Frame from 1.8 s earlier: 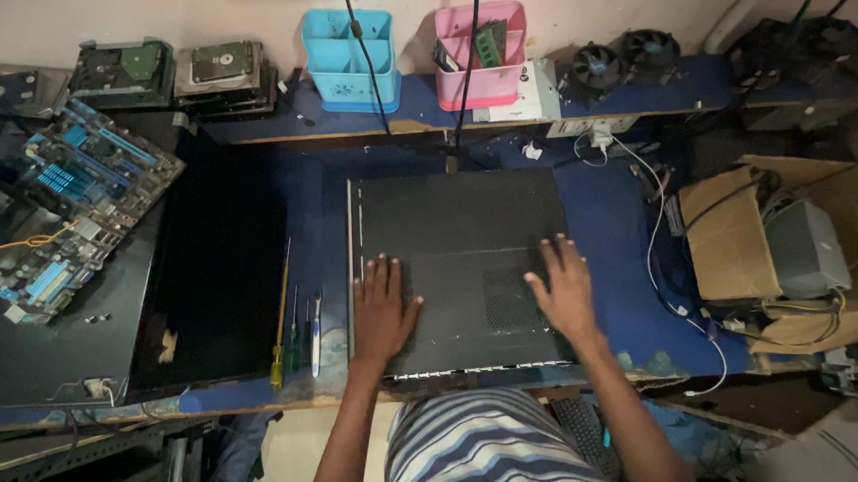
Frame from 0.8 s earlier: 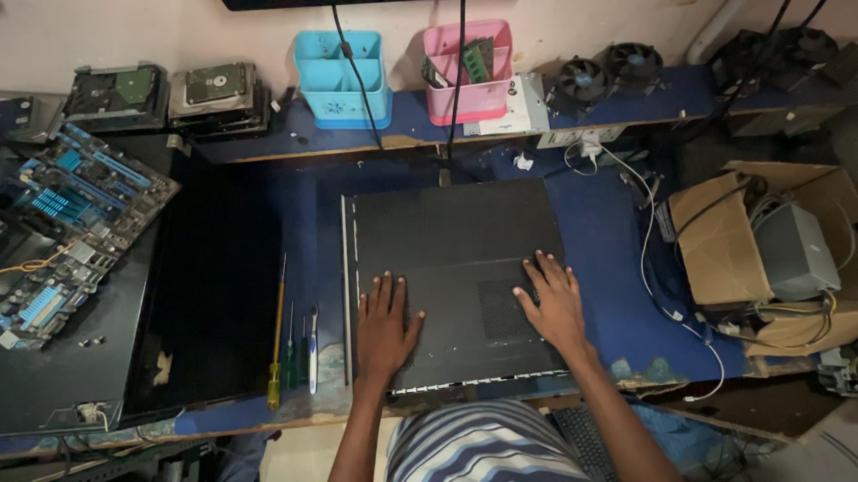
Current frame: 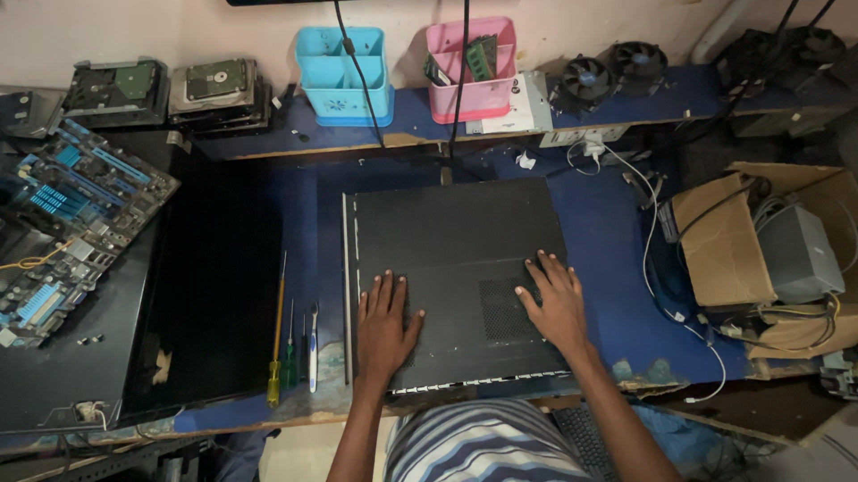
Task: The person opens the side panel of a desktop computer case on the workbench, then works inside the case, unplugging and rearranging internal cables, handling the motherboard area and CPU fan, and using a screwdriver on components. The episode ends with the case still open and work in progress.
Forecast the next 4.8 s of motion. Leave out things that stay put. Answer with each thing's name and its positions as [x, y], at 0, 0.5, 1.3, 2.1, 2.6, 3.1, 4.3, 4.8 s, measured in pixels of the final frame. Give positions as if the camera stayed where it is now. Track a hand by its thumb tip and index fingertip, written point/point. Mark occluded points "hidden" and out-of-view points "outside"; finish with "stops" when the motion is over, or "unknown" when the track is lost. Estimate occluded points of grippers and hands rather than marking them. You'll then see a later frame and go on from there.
black computer case side panel: [459, 284] [459, 284] [459, 284] [459, 284] [462, 283] [462, 283] [479, 280] [512, 272]
left hand: [420, 310]/[399, 278] [419, 310]/[399, 278] [419, 309]/[399, 277] [419, 310]/[399, 279] [419, 309]/[399, 279] [419, 309]/[399, 279] [431, 309]/[412, 275] [458, 332]/[438, 296]
right hand: [519, 289]/[531, 262] [519, 289]/[531, 260] [519, 288]/[531, 262] [552, 276]/[567, 290] [551, 276]/[564, 292] [551, 275]/[565, 291] [566, 272]/[574, 281] [615, 271]/[616, 274]

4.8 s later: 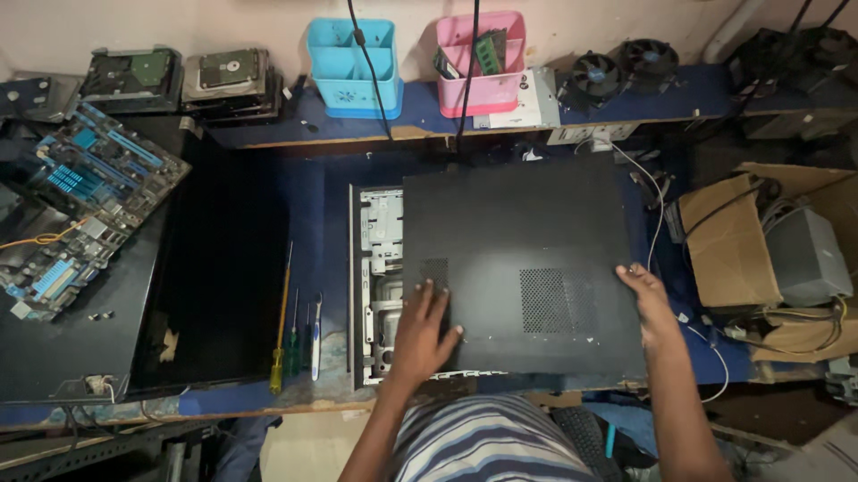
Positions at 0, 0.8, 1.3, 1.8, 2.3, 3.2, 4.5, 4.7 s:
black computer case side panel: [516, 268] [580, 276] [527, 224] [443, 158] [456, 114] [444, 141] [435, 113] [435, 113]
left hand: [460, 326]/[442, 290] [469, 312]/[489, 287] [395, 231]/[408, 210] [373, 169]/[363, 151] [361, 141]/[358, 133] [369, 180]/[365, 174] [375, 276]/[349, 250] [420, 266]/[405, 235]
right hand: [620, 271]/[621, 274] [685, 301]/[681, 288] [589, 240]/[588, 245] [518, 160]/[493, 145] [480, 96]/[451, 68] [438, 128]/[423, 118] [547, 253]/[576, 220] [543, 257]/[571, 225]

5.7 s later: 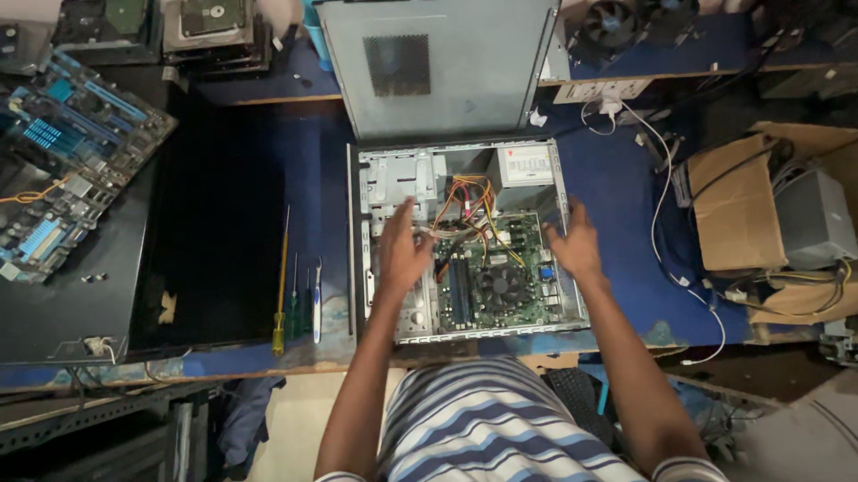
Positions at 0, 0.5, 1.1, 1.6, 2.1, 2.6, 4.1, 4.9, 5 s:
left hand: [430, 237]/[407, 199] [386, 238]/[356, 207] [380, 239]/[355, 207] [381, 240]/[355, 207] [461, 277]/[462, 263] [501, 282]/[496, 257] [498, 325]/[500, 309] [501, 242]/[497, 225] [501, 238]/[496, 220]
right hand: [547, 224]/[572, 195] [551, 220]/[564, 207] [554, 221]/[563, 207] [553, 220]/[562, 207] [549, 221]/[561, 208] [548, 223]/[559, 216] [480, 234]/[470, 240] [524, 222]/[518, 212] [509, 227]/[502, 222]

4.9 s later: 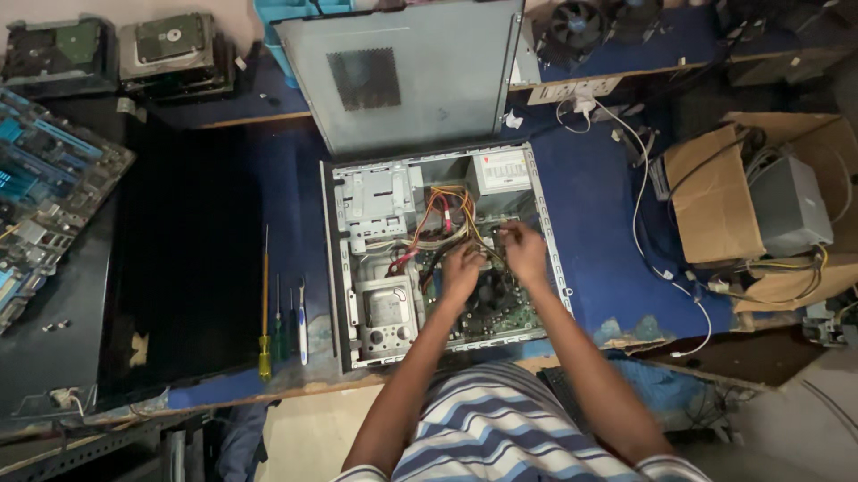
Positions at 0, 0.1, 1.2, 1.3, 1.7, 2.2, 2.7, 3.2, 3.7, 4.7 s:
multicolored power supply cable bundle: [442, 209] [442, 209] [445, 206] [444, 205] [440, 215] [457, 195] [435, 208] stops
yellow and black power cable: [483, 241] [481, 239] [475, 171] [470, 164] [469, 157] [471, 193] [479, 226] [502, 231] stops
left hand: [486, 247]/[481, 229] [485, 242]/[479, 224] [473, 237]/[466, 226] [473, 237]/[466, 228] [451, 261]/[448, 248] [468, 222]/[475, 198] [382, 212]/[358, 174] [373, 225]/[349, 190] stops
right hand: [507, 225]/[500, 216] [492, 230]/[486, 225] [498, 160]/[503, 161] [497, 154]/[497, 143] [491, 126]/[501, 121] [484, 200]/[480, 189] [503, 235]/[502, 229] [527, 266]/[529, 269] [519, 272]/[516, 270] [509, 275]/[515, 267]

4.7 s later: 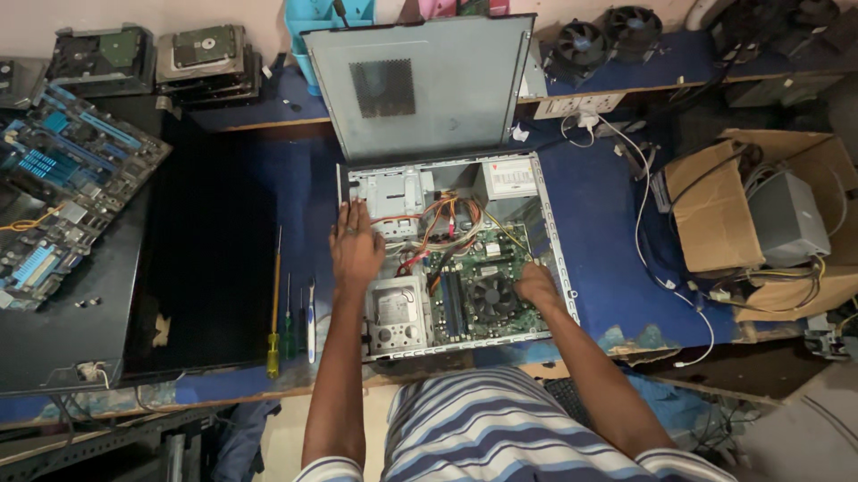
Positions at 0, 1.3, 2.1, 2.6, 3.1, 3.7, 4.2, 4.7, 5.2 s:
right hand: [514, 284]/[519, 277] [515, 278]/[522, 268] [514, 283]/[522, 277] [513, 285]/[522, 277] [514, 283]/[524, 274] [522, 286]/[526, 281] [509, 276]/[502, 272] [510, 282]/[513, 280] [519, 286]/[519, 280]

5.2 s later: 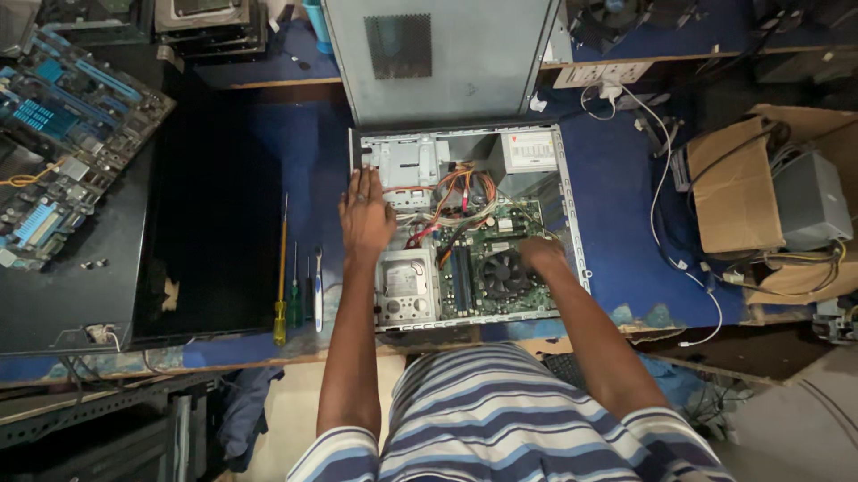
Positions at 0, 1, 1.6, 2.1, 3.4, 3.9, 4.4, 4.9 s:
multicolored power supply cable bundle: [456, 185] [456, 185] [457, 181] [476, 158] [456, 151] [455, 162] [454, 148] [444, 153]
left hand: [388, 201]/[370, 160] [393, 192]/[372, 157] [420, 177]/[431, 155] [471, 122]/[466, 101] [420, 118]/[420, 119] [406, 147]/[407, 144] [410, 110]/[408, 115] [385, 91]/[380, 88]
right hand: [525, 262]/[526, 256] [517, 215]/[520, 209] [545, 62]/[537, 67] [485, 101]/[483, 99] [449, 230]/[435, 218] [439, 219]/[439, 206] [555, 246]/[554, 239] [554, 259]/[555, 251]

